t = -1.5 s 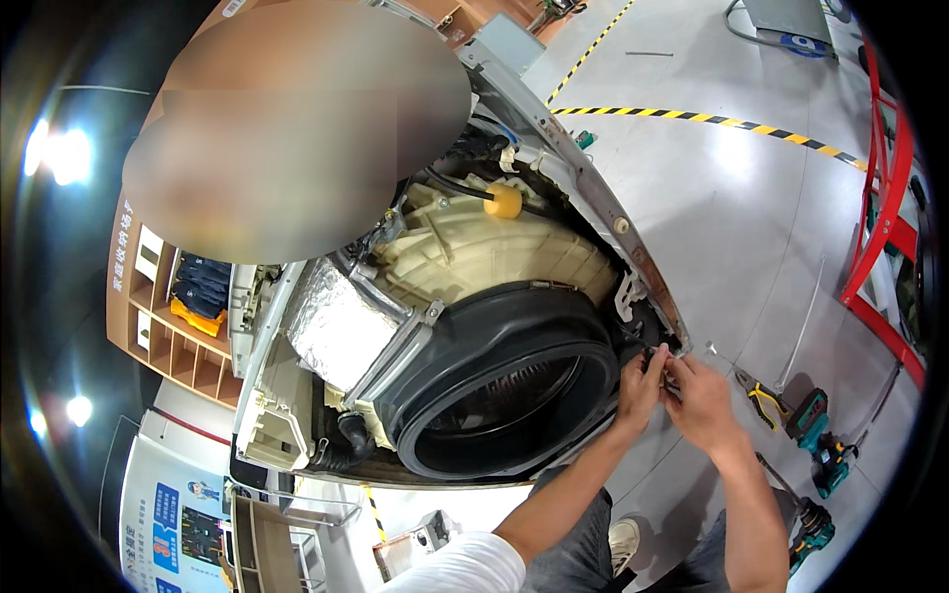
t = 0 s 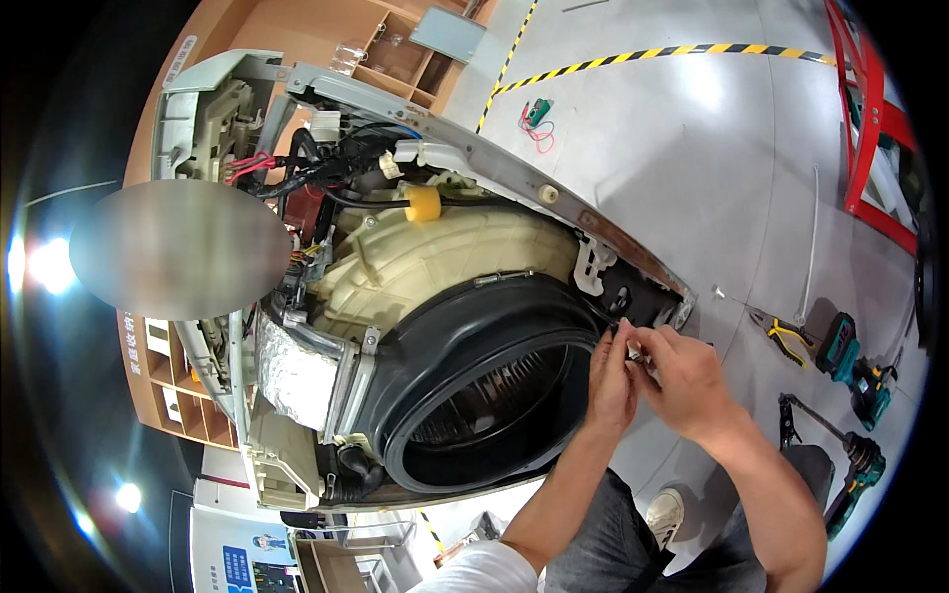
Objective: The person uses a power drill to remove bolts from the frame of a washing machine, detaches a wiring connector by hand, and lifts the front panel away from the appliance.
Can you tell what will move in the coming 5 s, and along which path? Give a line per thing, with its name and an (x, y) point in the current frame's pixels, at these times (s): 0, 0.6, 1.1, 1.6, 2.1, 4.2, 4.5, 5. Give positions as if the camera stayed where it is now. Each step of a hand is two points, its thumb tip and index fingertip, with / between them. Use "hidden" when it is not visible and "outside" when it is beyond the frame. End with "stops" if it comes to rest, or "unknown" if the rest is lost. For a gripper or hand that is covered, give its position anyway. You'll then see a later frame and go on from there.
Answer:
black cable with white connector: (633, 348) (658, 326) (655, 334) (653, 335) (657, 331) (668, 325) stops
left hand: (622, 323)/(635, 332) (394, 205)/(382, 200) (354, 141)/(347, 145) (353, 162)/(341, 152) (312, 156)/(326, 140) (299, 166)/(311, 136) (331, 162)/(332, 141) (339, 143)/(342, 130)
right hand: (643, 362)/(642, 338) (667, 336)/(666, 317) (661, 343)/(660, 325) (662, 345)/(660, 329) (665, 339)/(662, 324) (673, 335)/(671, 316) stops

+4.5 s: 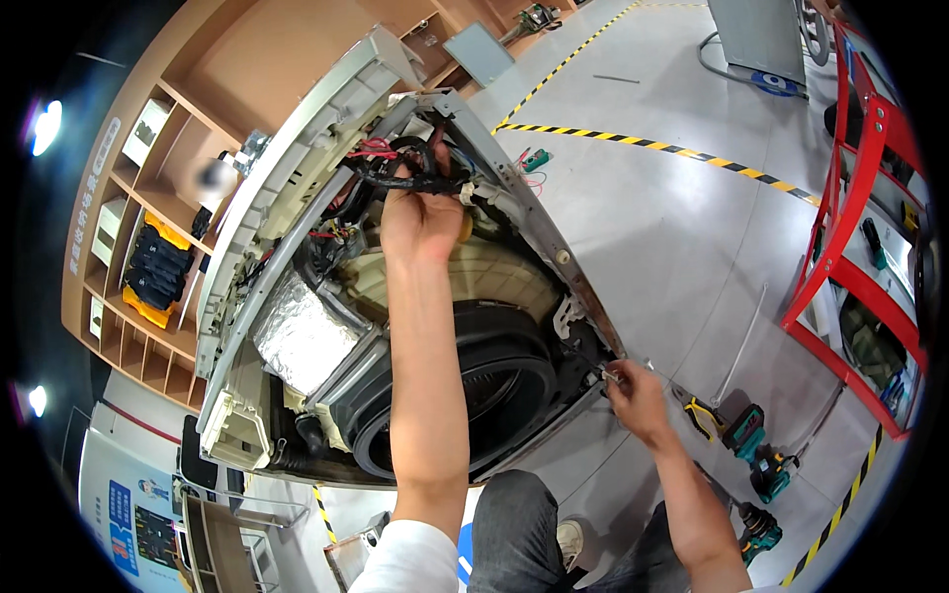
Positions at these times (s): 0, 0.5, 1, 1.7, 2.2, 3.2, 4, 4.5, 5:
black cable with white connector: (609, 375) (609, 372) (614, 373) (624, 371) (622, 377) (645, 369) (601, 402) (642, 393) (649, 389)
left hand: (398, 159)/(410, 143) (411, 146)/(419, 136) (418, 149)/(427, 139) (541, 330)/(531, 314) (612, 381)/(616, 381) (637, 368)/(635, 366) (593, 393)/(602, 394) (637, 388)/(636, 386) (647, 387)/(647, 386)
right hand: (612, 384)/(613, 370) (612, 381)/(614, 367) (615, 381)/(617, 369) (624, 378)/(625, 365) (633, 373)/(631, 370) (670, 356)/(663, 356) (653, 380)/(657, 382) (621, 381)/(624, 371) (621, 372)/(623, 358)

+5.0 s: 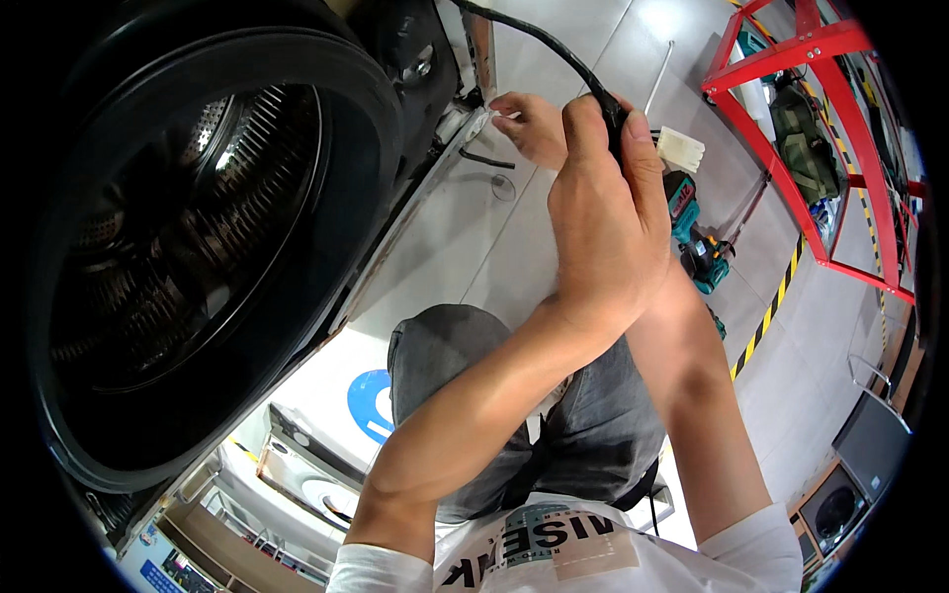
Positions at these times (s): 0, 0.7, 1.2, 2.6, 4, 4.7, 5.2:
black cable with white connector: (638, 130) (376, 220) (391, 245) (351, 241) (540, 110) (543, 180) (541, 166)
left hand: (640, 124)/(626, 123) (363, 190)/(381, 188) (352, 206)/(402, 211) (338, 216)/(357, 214) (621, 274)/(623, 267) (616, 412)/(611, 379) (615, 411)/(610, 379)
right hand: (494, 120)/(492, 101) (449, 126)/(459, 114) (425, 110)/(438, 100) (431, 145)/(377, 145) (531, 104)/(534, 98) (510, 120)/(483, 132) (505, 121)/(481, 128)

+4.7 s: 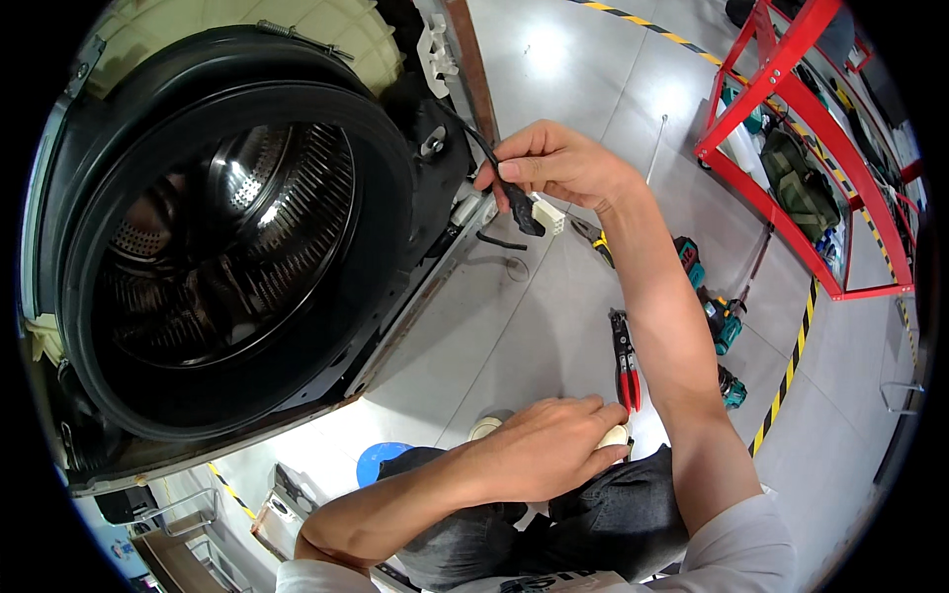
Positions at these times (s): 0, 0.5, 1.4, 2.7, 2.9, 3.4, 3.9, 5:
black cable with white connector: (526, 212) (527, 205) (492, 175) hidden hidden hidden hidden hidden
gray washer front panel with round opening: (285, 519) (285, 519) (285, 519) (285, 519) (285, 519) (285, 519) (285, 519) (381, 503)
left hand: (622, 450)/(617, 422) (620, 450)/(615, 422) (622, 438)/(618, 412) outside outside unknown
right hand: (502, 171)/(484, 186) (500, 176)/(484, 186) (526, 90)/(515, 82) unknown

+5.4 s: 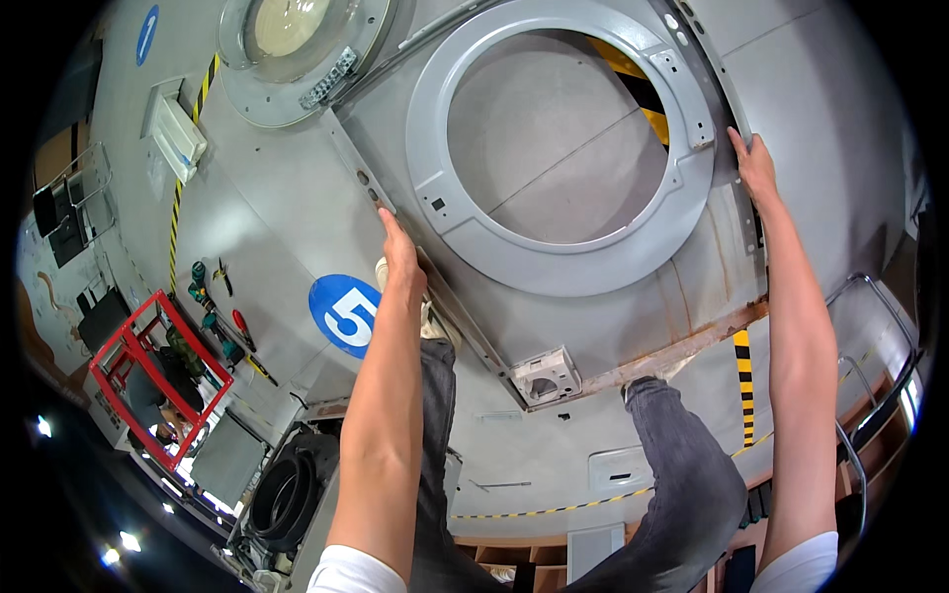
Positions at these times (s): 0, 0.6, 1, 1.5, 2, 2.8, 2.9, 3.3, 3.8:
gray washer front panel with round opening: (556, 185) (172, 299) hidden (146, 506) (141, 470) (178, 472) (182, 470) (190, 468) (262, 518)
left hand: (381, 211)/(403, 217) (174, 458)/(184, 412) (198, 527)/(188, 514) (264, 570)/(256, 558) outside outside outside/(262, 590) (260, 587)/(260, 580) outside

